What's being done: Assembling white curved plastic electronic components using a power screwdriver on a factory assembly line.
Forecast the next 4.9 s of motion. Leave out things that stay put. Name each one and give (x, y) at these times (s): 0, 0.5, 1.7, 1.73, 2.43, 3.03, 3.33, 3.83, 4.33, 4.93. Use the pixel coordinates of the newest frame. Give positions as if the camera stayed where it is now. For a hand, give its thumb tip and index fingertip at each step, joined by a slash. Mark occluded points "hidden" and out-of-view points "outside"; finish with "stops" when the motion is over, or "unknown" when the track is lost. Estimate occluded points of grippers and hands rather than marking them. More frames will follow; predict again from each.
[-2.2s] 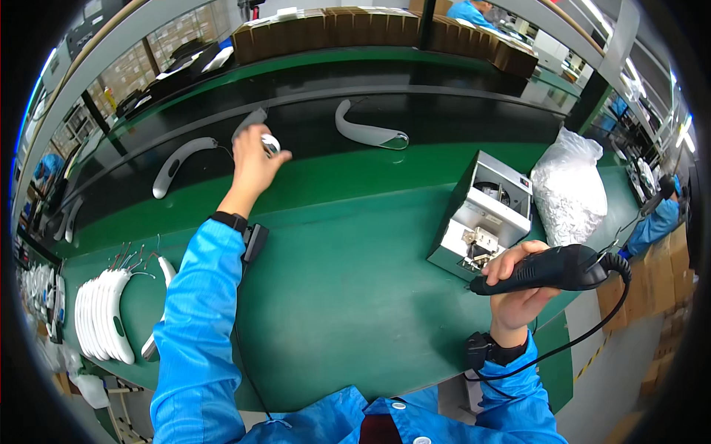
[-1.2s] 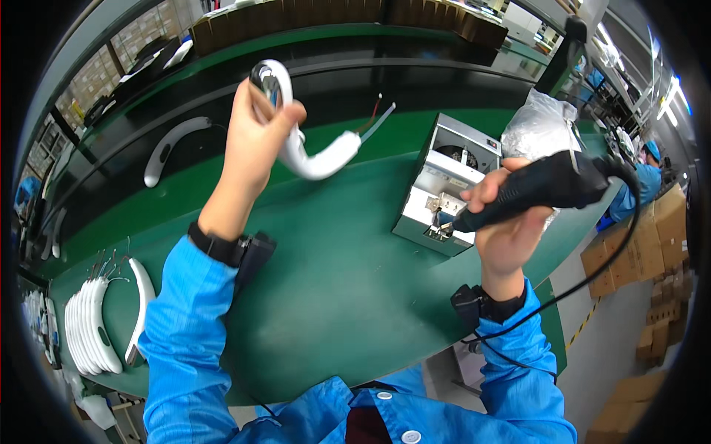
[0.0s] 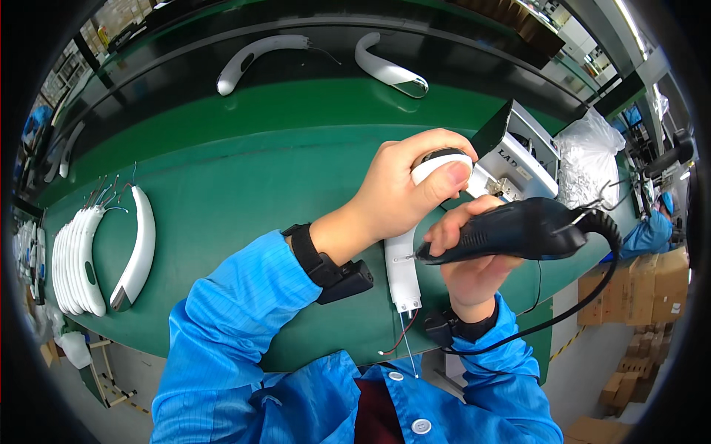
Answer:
black power screwdriver: (509, 231) (499, 231) (496, 234) (495, 231) (481, 230) (583, 231) (599, 218) (585, 188) (580, 233) (584, 253)
white curved plastic component: (400, 244) (402, 245) (391, 244) (391, 244) (391, 244) hidden (305, 16) (433, 69) stops
white curved plastic component: (253, 51) (253, 51) (253, 51) (253, 51) (253, 51) (253, 51) (253, 51) (253, 51) (253, 51) (466, 54)
left hand: (468, 168)/(469, 160) (470, 165)/(470, 154) (463, 160)/(464, 152) (464, 160)/(464, 151) (467, 158)/(466, 151) (308, 50)/(310, 34) (304, 87)/(288, 65) (437, 92)/(433, 70) (446, 97)/(454, 80) (420, 26)/(417, 18)
right hand: (533, 261)/(465, 202) (518, 256)/(451, 210) (532, 265)/(455, 203) (530, 263)/(454, 203) (510, 256)/(435, 211) (611, 273)/(575, 193) (619, 259)/(590, 182) (602, 218)/(555, 162) (600, 259)/(562, 206) (605, 281)/(569, 225)

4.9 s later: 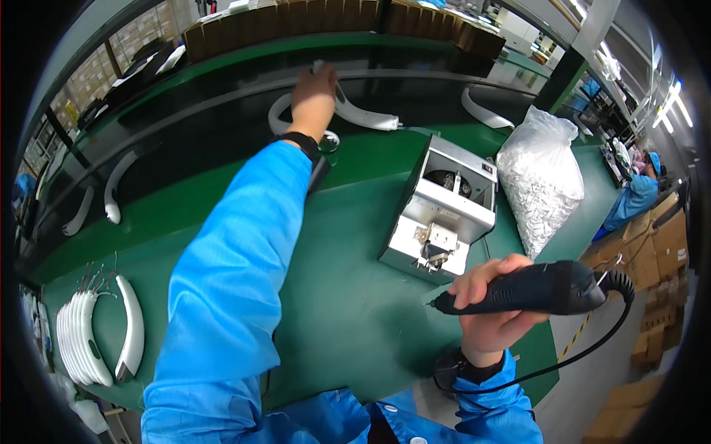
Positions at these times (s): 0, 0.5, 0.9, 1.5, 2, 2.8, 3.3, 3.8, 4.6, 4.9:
black power screwdriver: (522, 290) (516, 300) (421, 301) (406, 299) (402, 295) (509, 222) (404, 306) (378, 296) (504, 334) (501, 322)
white curved plastic component: (353, 113) (248, 296) (304, 336) (298, 332) (297, 336) (304, 335) (286, 337) (293, 334) (291, 104) (416, 141)
white curved plastic component: (114, 183) (114, 183) (114, 183) (114, 183) (114, 183) (114, 183) (114, 183) (114, 183) (114, 183) (272, 113)
left hand: (336, 80)/(331, 72) (263, 150)/(250, 123) (373, 239)/(359, 214) (378, 246)/(362, 213) (379, 248)/(362, 213) (374, 244)/(357, 214) (325, 233)/(357, 207) (324, 228)/(356, 210) (315, 109)/(299, 99) (337, 152)/(325, 130)
right hand: (554, 314)/(501, 263) (550, 330)/(498, 267) (445, 330)/(373, 273) (427, 326)/(366, 282) (424, 333)/(362, 277) (540, 246)/(487, 192) (446, 338)/(371, 271) (406, 330)/(346, 280) (532, 367)/(479, 298) (509, 353)/(491, 270)

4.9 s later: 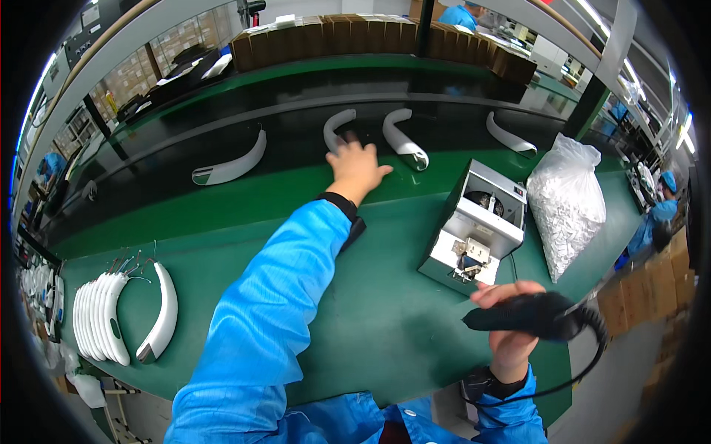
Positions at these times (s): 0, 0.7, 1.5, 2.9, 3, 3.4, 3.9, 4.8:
black power screwdriver: (524, 315) (551, 244) (511, 222) (540, 236) (532, 232) (466, 274) (421, 287) (517, 280)
white curved plastic component: (332, 130) (306, 245) (363, 306) (358, 308) (358, 308) (351, 310) (349, 311) (315, 152)
left hand: (382, 169)/(372, 149) (283, 159)/(286, 150) (393, 201)/(414, 218) unknown
right hand: (531, 340)/(518, 273) (581, 260)/(549, 211) (529, 231)/(496, 206) (567, 251)/(530, 208) (558, 245)/(522, 206) (491, 296)/(446, 247) (437, 311)/(388, 272) (539, 304)/(498, 253)

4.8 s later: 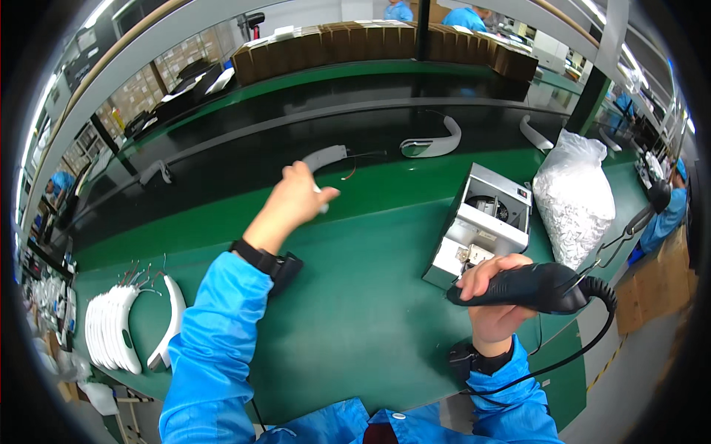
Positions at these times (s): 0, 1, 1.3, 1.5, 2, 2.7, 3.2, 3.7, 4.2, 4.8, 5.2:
black power screwdriver: (520, 287) (516, 279) (506, 267) (501, 267) (549, 244) (451, 285) (421, 282) (482, 280) (531, 229) (432, 312) (407, 303)
white curved plastic component: (315, 162) (402, 164) stops
white curved plastic component: (438, 145) (408, 96) (303, 288) (293, 328) (355, 309) (355, 309) (356, 305) (358, 313) stops
left hand: (327, 191)/(301, 175) (393, 94)/(377, 80) (279, 198)/(291, 172) (299, 260)/(292, 230) (387, 216)/(388, 221) (402, 216)/(399, 212) (395, 209)/(404, 208) (394, 219)/(400, 219) (417, 226)/(401, 230) (404, 230)/(415, 238) (403, 231)/(414, 238)
right hand: (543, 312)/(501, 259) (539, 297)/(507, 245) (532, 282)/(501, 232) (531, 280)/(496, 230) (574, 259)/(539, 211) (479, 314)/(426, 255) (425, 313)/(394, 265) (512, 313)/(462, 245) (555, 238)/(518, 206) (461, 338)/(400, 287) (416, 334)/(378, 288)

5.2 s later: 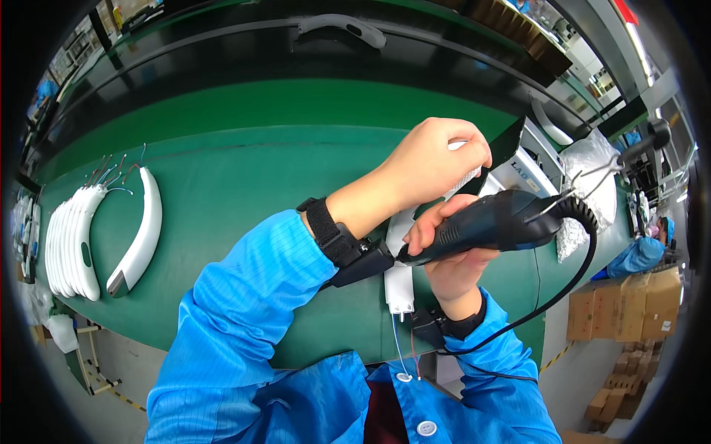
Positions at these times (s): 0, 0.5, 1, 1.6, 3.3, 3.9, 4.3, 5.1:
black power screwdriver: (485, 225) (564, 246) (549, 230) (541, 226) (549, 218) (502, 233) (514, 237) (555, 207)
white curved plastic component: (399, 236) (382, 205) (583, 129) stops
white curved plastic component: (342, 22) (342, 22) (342, 22) (406, 10) (474, 259) (442, 261) (464, 259) (460, 260)
left hand: (482, 151)/(482, 162) (420, 118)/(420, 114) (449, 108)/(444, 104) (426, 44)/(429, 41) (472, 133)/(480, 156) (476, 139)/(482, 160) (477, 139)/(485, 161) (471, 140)/(480, 160)
right hand: (503, 260)/(440, 205) (592, 289)/(549, 210) (563, 257)/(522, 204) (557, 246)/(520, 205) (569, 236)/(525, 187) (520, 263)/(459, 209) (538, 271)/(484, 210) (574, 221)/(538, 185)

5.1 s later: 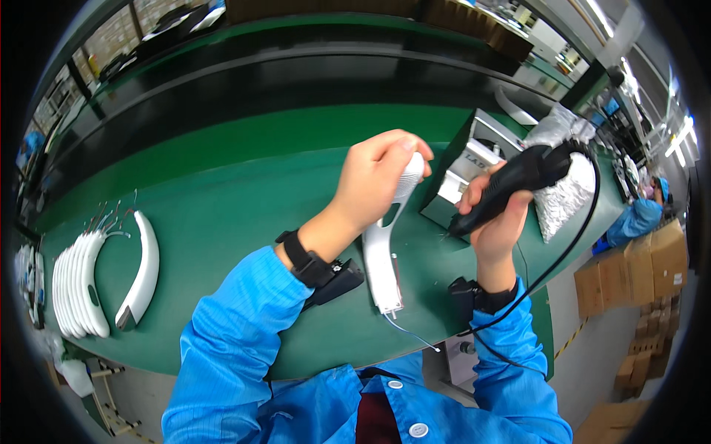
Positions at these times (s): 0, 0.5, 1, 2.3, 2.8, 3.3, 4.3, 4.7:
black power screwdriver: (511, 186) (439, 215) (445, 212) (520, 251) (517, 251) (511, 252) (505, 243) (537, 256)
white curved plastic component: (377, 246) (361, 249) (366, 263) (311, 84) stops
white curved plastic component: (148, 270) (148, 270) (148, 270) (148, 270) (148, 270) (148, 270) (161, 262) (291, 313)
left hand: (409, 141)/(425, 158) (413, 139)/(425, 157) (429, 168)/(421, 157) (418, 282)/(422, 268) (416, 277)/(410, 270) (415, 280)/(406, 269) (135, 307)/(109, 283) (210, 259)/(213, 202)
right hand: (531, 195)/(491, 169) (459, 245)/(407, 200) (475, 241)/(423, 196) (547, 277)/(497, 221) (547, 283)/(497, 220) (533, 284)/(486, 225) (521, 275)/(478, 218) (543, 284)/(514, 227)

